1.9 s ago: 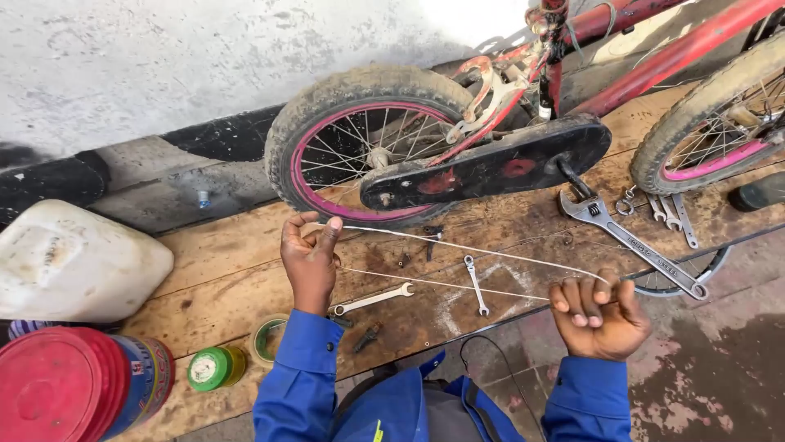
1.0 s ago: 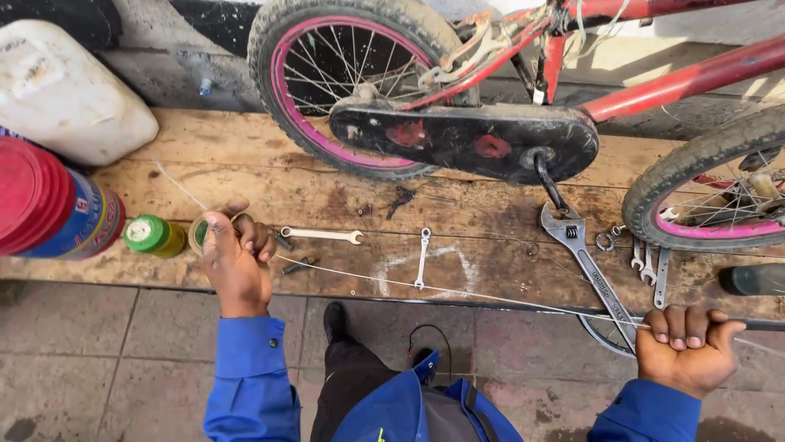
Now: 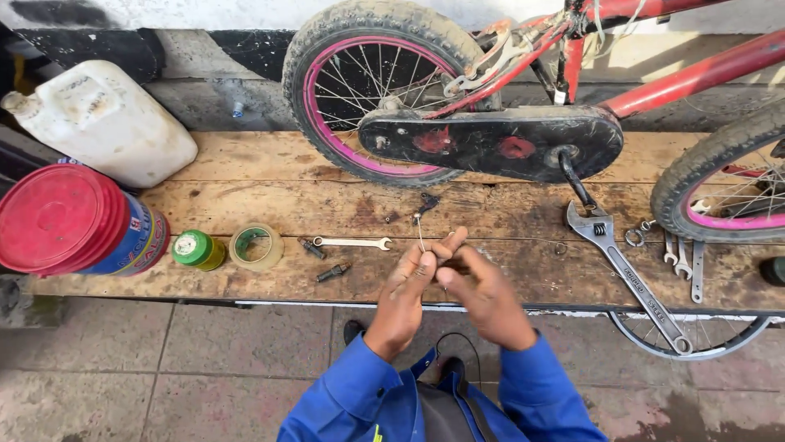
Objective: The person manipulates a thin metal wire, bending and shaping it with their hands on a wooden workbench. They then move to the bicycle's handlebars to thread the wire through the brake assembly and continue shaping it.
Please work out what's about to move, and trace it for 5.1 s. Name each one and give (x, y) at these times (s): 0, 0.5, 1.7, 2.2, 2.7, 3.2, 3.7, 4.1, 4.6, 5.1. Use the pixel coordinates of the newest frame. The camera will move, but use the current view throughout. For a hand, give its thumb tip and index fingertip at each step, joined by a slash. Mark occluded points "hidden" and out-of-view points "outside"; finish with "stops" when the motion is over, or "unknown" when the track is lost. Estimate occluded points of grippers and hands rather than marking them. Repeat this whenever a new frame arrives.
thin white wire-like cable sleeve: (432, 254) (458, 268) (475, 264) (482, 265) (493, 260) (486, 258) (485, 259) (485, 259) (480, 262) (471, 268)
left hand: (433, 253)/(454, 259) (413, 245)/(446, 238) (451, 254)/(466, 255) (467, 254)/(477, 258) (484, 255)/(489, 254) (475, 247)/(484, 254) (475, 249)/(483, 255) (472, 248)/(481, 255) (473, 257)/(471, 270) (462, 258)/(464, 273)
right hand: (430, 271)/(425, 255) (479, 262)/(464, 275) (489, 268)/(485, 280) (486, 266)/(506, 292) (497, 259)/(497, 271) (493, 265)/(488, 268) (495, 263)/(486, 263) (492, 262)/(485, 265) (483, 269)/(480, 265) (477, 274)/(470, 271)

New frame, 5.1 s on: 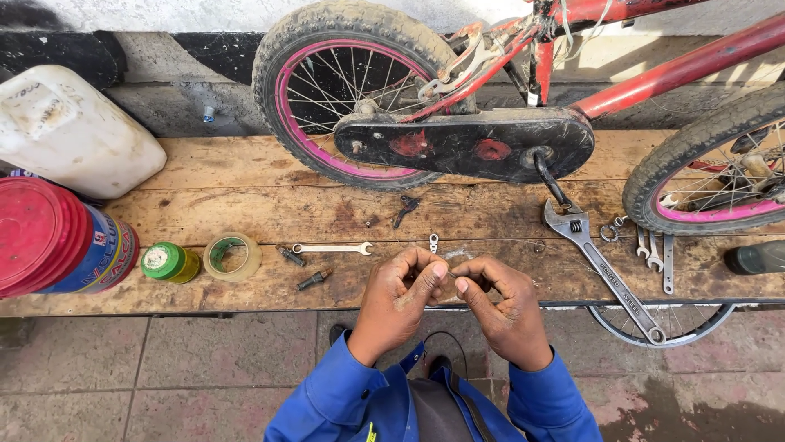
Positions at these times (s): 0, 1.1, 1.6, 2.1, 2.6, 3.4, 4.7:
thin white wire-like cable sleeve: (451, 275) (440, 257) (452, 301) (480, 275) (478, 272) (525, 267) (481, 242)
left hand: (442, 266)/(445, 281) (397, 280)/(403, 284) (383, 236)/(402, 232) (460, 256)/(471, 255) (465, 260)/(474, 255) (452, 249)/(461, 257) (63, 187)/(77, 180)
right hand: (458, 281)/(451, 278) (470, 256)/(471, 257) (478, 300)/(480, 309) (485, 272)/(476, 278) (475, 274)/(468, 281) (459, 274)/(452, 267) (560, 263)/(553, 264)

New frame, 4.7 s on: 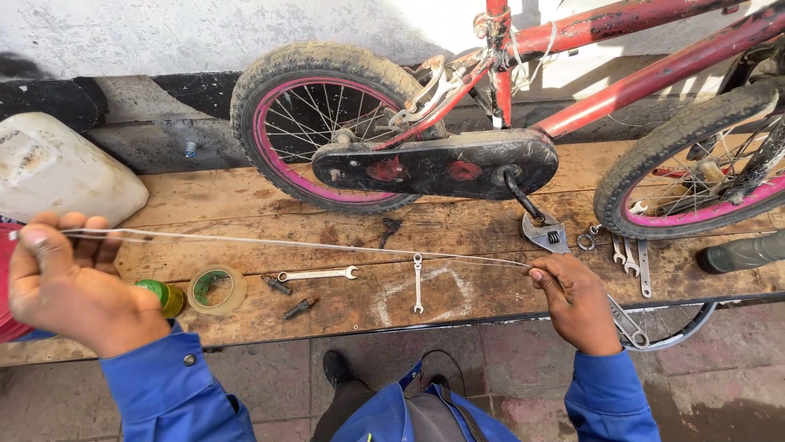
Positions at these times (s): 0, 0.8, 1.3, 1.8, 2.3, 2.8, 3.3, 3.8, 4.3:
thin white wire-like cable sleeve: (454, 257) (507, 264) (475, 269) (489, 230) (536, 233) (529, 237) (571, 228) (488, 105) (474, 354)
thin dark metal wire with end nipple: (110, 232) hidden hidden (160, 271) (238, 217) (219, 220) stops
right hand: (534, 271)/(528, 274) (562, 256)/(556, 260) (582, 250)/(562, 237) (605, 255)/(599, 240) (588, 255)/(580, 233) (585, 266)/(579, 259) outside (567, 267)/(561, 255) (539, 275)/(534, 268)

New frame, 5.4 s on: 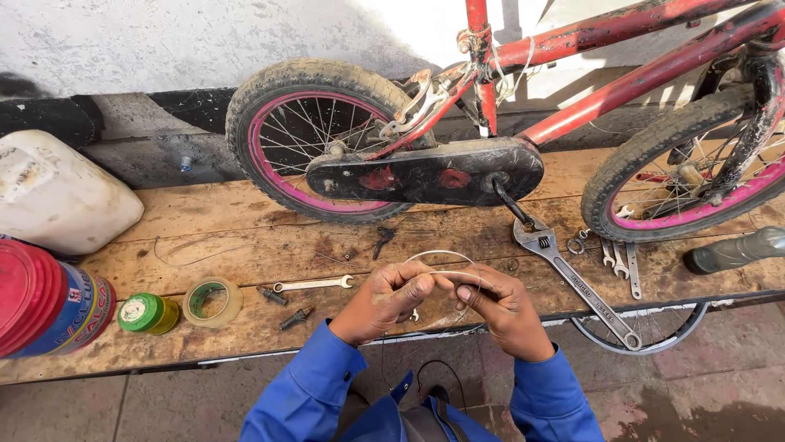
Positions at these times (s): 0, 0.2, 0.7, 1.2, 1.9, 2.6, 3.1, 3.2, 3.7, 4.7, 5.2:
thin white wire-like cable sleeve: (454, 254) (448, 236) (472, 135) (462, 296) (473, 354) (465, 370) (466, 350) (476, 339) (475, 251) (488, 320) (469, 303)
left hand: (431, 279)/(449, 286) (434, 268)/(436, 270) (406, 257)/(417, 275) (402, 261)/(407, 285) (414, 236)/(427, 254) (434, 267)/(442, 282) (411, 253)/(419, 263) (407, 249)/(414, 263) (384, 245)/(396, 253) (384, 246)/(396, 252) (377, 243)/(392, 250)
right hand: (459, 286)/(443, 276) (479, 279)/(473, 255) (492, 264)/(490, 256) (478, 266)/(480, 277) (451, 273)/(445, 267) (460, 270)/(451, 266) (452, 293)/(463, 291) (475, 268)/(467, 263) (554, 251)/(491, 255) (533, 262)/(483, 251) (522, 260)/(482, 266)

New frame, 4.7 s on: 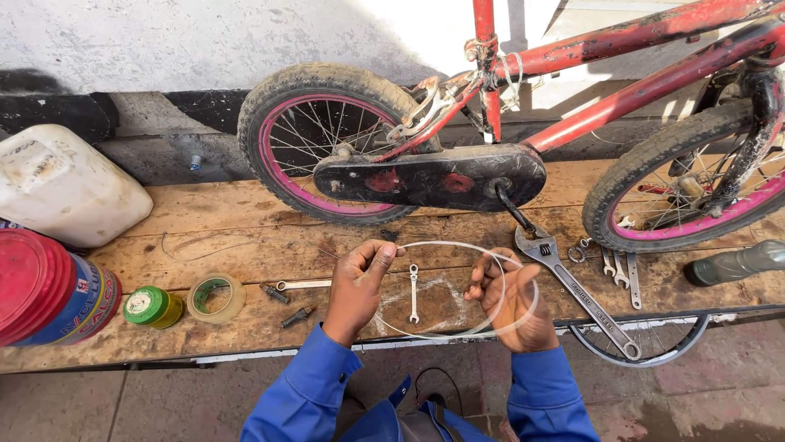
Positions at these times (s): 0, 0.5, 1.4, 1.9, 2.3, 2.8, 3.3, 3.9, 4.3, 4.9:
thin white wire-like cable sleeve: (491, 322) (472, 305) (470, 249) (468, 271) (491, 248) (470, 266) (454, 241) (467, 235) (463, 240) (470, 250)
left hand: (390, 245)/(402, 252) (383, 241)/(398, 250) (382, 240)/(397, 246) (373, 237)/(385, 244) (375, 241)/(385, 246) (445, 287)/(439, 269) (371, 234)/(385, 248) (358, 233)/(373, 243) (356, 241)/(372, 246) (391, 255)/(406, 262)
right hand: (537, 266)/(487, 254) (525, 264)/(486, 269) (484, 285)/(474, 269) (465, 298)/(473, 317) (528, 273)/(485, 251) (493, 255)/(458, 255) (458, 283)/(512, 259) (509, 278)/(483, 271) (492, 282)/(480, 252) (470, 294)/(453, 279)

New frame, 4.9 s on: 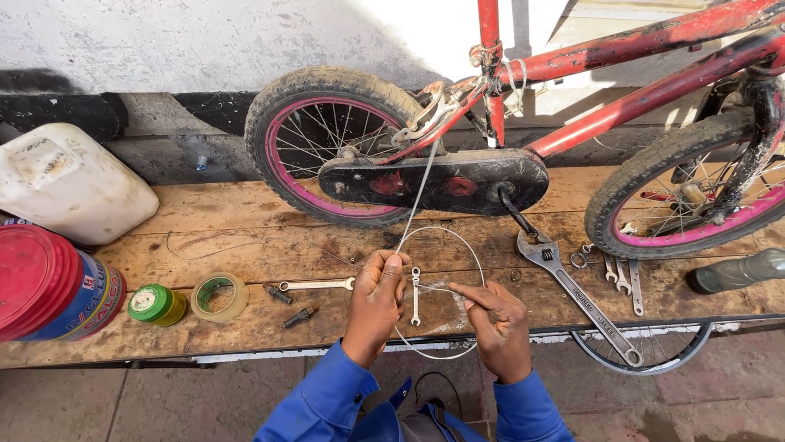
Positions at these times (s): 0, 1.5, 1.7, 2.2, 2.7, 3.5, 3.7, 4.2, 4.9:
thin white wire-like cable sleeve: (472, 254) (450, 267) (446, 285) (450, 283) (447, 277) (449, 285) (449, 284) (462, 277) (441, 289)
left hand: (394, 258)/(409, 266) (414, 265)/(413, 255) (426, 262)/(433, 277) (438, 267)/(430, 281) (438, 268)/(431, 272) (451, 287)/(446, 284) (451, 288)/(442, 280) (421, 293)/(431, 254) (419, 288)/(427, 276)
right hand: (472, 299)/(456, 283) (474, 286)/(465, 267) (460, 288)/(456, 283) (470, 285)/(455, 285) (450, 295)/(434, 278) (469, 287)/(480, 273) (461, 293)/(474, 263) (479, 287)/(485, 278) (456, 294)/(448, 278)

